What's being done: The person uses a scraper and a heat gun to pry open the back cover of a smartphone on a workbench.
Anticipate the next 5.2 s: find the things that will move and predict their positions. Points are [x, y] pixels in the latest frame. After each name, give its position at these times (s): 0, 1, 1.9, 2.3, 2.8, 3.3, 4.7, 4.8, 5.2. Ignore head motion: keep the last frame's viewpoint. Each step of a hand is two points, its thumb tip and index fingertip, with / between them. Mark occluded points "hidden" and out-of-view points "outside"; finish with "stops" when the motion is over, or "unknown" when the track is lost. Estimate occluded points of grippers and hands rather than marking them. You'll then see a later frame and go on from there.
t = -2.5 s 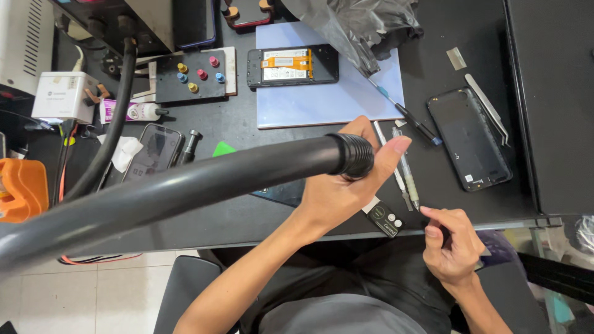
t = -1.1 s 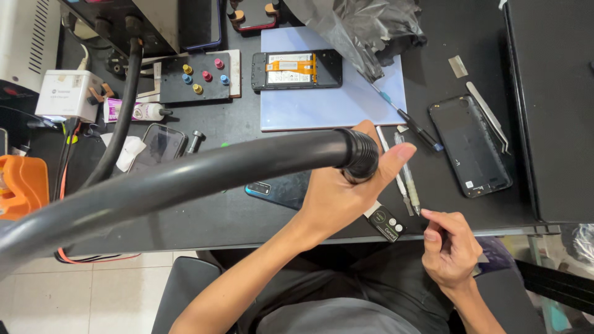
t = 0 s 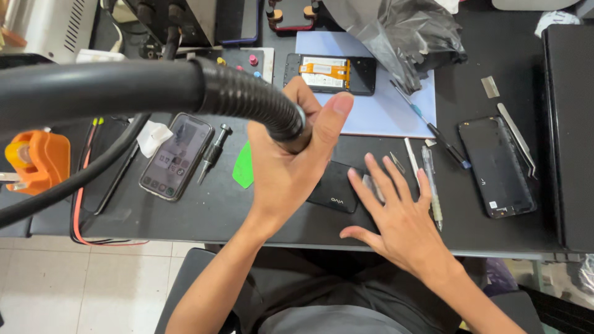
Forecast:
black heat gun with hose: [293, 135] [369, 157] [348, 188] [332, 199] [327, 195] [348, 165] [374, 188] [371, 182] [366, 165]
left hand: [342, 105]/[309, 136] [421, 144]/[384, 162] [383, 161]/[360, 187] [351, 163]/[337, 186] [354, 161]/[338, 188] [398, 145]/[363, 169] [425, 181]/[376, 199] [425, 176]/[377, 193] [417, 150]/[380, 167]
right hand: [342, 235]/[355, 173] [424, 222]/[435, 171] [500, 225]/[432, 179] [448, 179]/[366, 171] [449, 178]/[372, 170] [545, 204]/[471, 198] [507, 207]/[452, 191] stops

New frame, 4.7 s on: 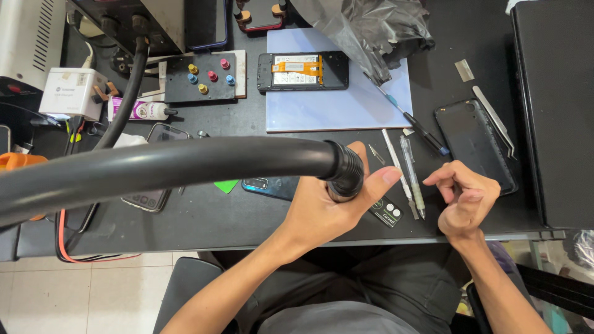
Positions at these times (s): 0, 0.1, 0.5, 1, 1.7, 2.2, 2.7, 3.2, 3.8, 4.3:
black heat gun with hose: [344, 184] [341, 178] [337, 161] [336, 164] [342, 170] [341, 162] [340, 160] [358, 163] [335, 155] [335, 177]
left hand: [393, 173]/[349, 195] [393, 169]/[349, 189] [384, 142]/[351, 163] [385, 150]/[353, 170] [392, 158]/[356, 177] [390, 146]/[355, 168] [388, 145]/[353, 165] [409, 149]/[371, 166] [386, 138]/[351, 161] [386, 165]/[347, 185]

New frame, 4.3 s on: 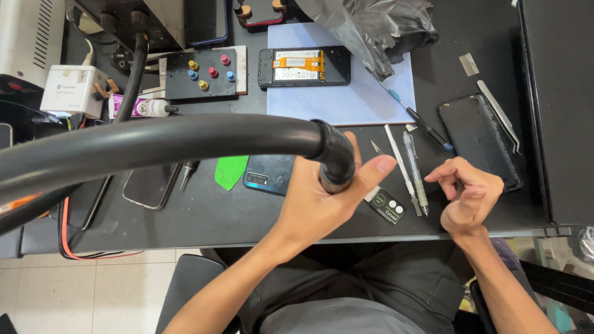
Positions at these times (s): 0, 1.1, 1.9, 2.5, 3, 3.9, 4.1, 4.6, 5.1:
black heat gun with hose: [335, 175] [342, 169] [339, 152] [341, 172] [322, 169] [344, 171] [345, 161] [337, 157] [324, 170]
left hand: [387, 163]/[348, 183] [394, 151]/[359, 173] [388, 133]/[352, 157] [394, 162]/[355, 185] [371, 156]/[323, 180] [392, 158]/[351, 185] [393, 141]/[355, 169] [384, 135]/[351, 163] [374, 154]/[334, 183]

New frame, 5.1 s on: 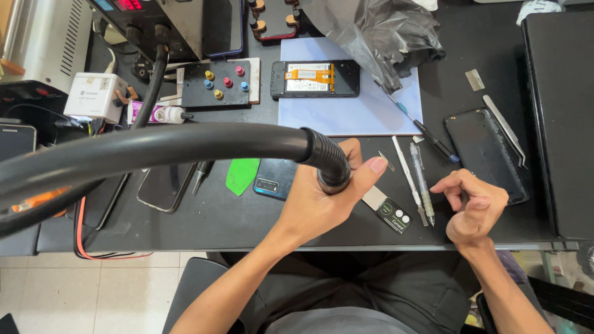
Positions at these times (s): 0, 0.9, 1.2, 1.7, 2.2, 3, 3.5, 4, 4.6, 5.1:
black heat gun with hose: [333, 177] [333, 175] [344, 172] [344, 160] [349, 174] [317, 174] [345, 179] [249, 216] [252, 204] [240, 227]
dark blue Vivo smartphone: [290, 180] [290, 180] [290, 180] [290, 180] [290, 180] [290, 180] [290, 180] [297, 184] [299, 194] [293, 218]
metal scraper with black handle: [387, 209] [387, 209] [387, 209] [387, 209] [387, 209] [387, 209] [387, 209] [366, 204] [361, 214] [357, 260]
left hand: [382, 163]/[342, 190] [381, 164]/[342, 189] [391, 161]/[356, 186] [394, 145]/[360, 166] [399, 164]/[363, 188] [365, 165]/[326, 188] [387, 176]/[374, 175] [300, 217]/[286, 169] [299, 224]/[297, 169] [291, 250]/[303, 188]
right hand: [487, 197]/[440, 186] [486, 197]/[439, 186] [483, 196]/[439, 186] [456, 192]/[432, 184] [459, 197]/[431, 184] [462, 196]/[430, 183] [407, 184]/[417, 187] [363, 212]/[374, 184] [368, 225]/[372, 200] [358, 265]/[362, 250]

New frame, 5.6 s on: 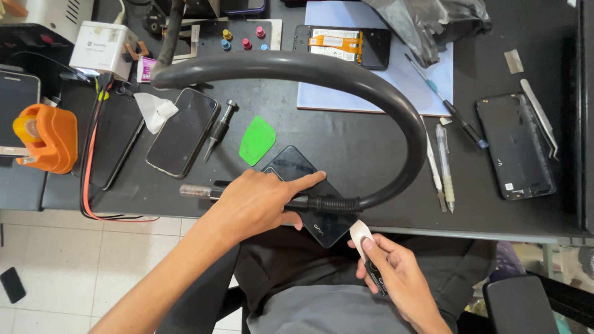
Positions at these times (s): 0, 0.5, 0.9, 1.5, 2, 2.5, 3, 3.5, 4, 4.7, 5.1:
black heat gun with hose: [254, 198] [259, 197] [259, 198] [259, 195] [261, 193] [272, 198] [269, 197] [268, 196] [275, 199] [259, 202] [259, 203]
dark blue Vivo smartphone: [311, 195] [312, 196] [311, 197] [310, 197] [312, 196] [322, 191] [320, 191] [319, 190] [325, 193] [317, 199] [316, 199]
metal scraper with black handle: [368, 254] [367, 258] [358, 262] [348, 269] [344, 271] [371, 257] [368, 257] [360, 257] [348, 279] [388, 244] [386, 244]
left hand: [300, 229]/[323, 170] [301, 230]/[321, 172] [300, 231]/[323, 172] [300, 229]/[321, 172] [299, 229]/[324, 172] [318, 226]/[323, 167] [316, 225]/[320, 165] [314, 224]/[319, 164] [326, 224]/[322, 162] [307, 233]/[323, 170] [307, 233]/[323, 171]
right hand: [367, 245]/[351, 250] [364, 242]/[353, 257] [356, 249]/[345, 263] [345, 256]/[336, 271] [341, 259]/[332, 274] [371, 244]/[360, 260] [364, 244]/[356, 259] [357, 247]/[345, 261] [344, 278]/[337, 291] [382, 234]/[370, 248] [380, 234]/[368, 248]

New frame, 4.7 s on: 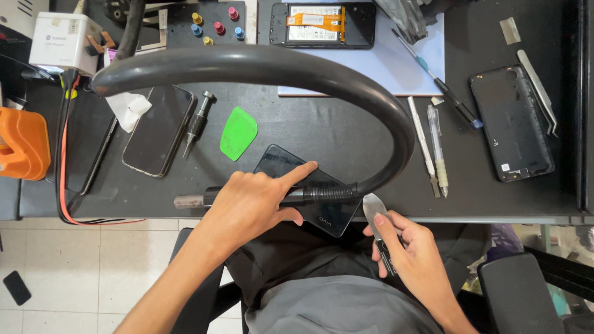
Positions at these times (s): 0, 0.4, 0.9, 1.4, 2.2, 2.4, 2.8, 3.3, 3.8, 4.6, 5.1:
black heat gun with hose: [249, 197] [249, 197] [251, 199] [259, 194] [277, 193] [277, 194] [277, 192] [287, 160] [347, 179] [316, 181] [285, 179]
dark blue Vivo smartphone: [308, 188] [308, 189] [306, 190] [313, 178] [320, 170] [319, 170] [320, 168] [316, 175] stops
metal scraper with black handle: [381, 231] [379, 231] [368, 244] [356, 251] [380, 223] [366, 225] [365, 224] [377, 227] [374, 222] stops
left hand: [301, 224]/[313, 158] [301, 224]/[313, 159] [301, 224]/[311, 162] [314, 213]/[311, 152] [335, 203]/[308, 147] [335, 203]/[306, 147] [335, 202]/[306, 146] [354, 155]/[301, 163] [411, 154]/[370, 179] [372, 160]/[338, 182] [334, 153]/[302, 181]
right hand: [377, 219]/[367, 234] [376, 219]/[364, 234] [363, 229]/[352, 245] [355, 238]/[343, 250] [364, 224]/[383, 197] [355, 227]/[372, 199] [350, 227]/[369, 197] [360, 233]/[396, 190] [430, 194]/[438, 171] [406, 155]/[402, 142] [405, 157]/[403, 141]

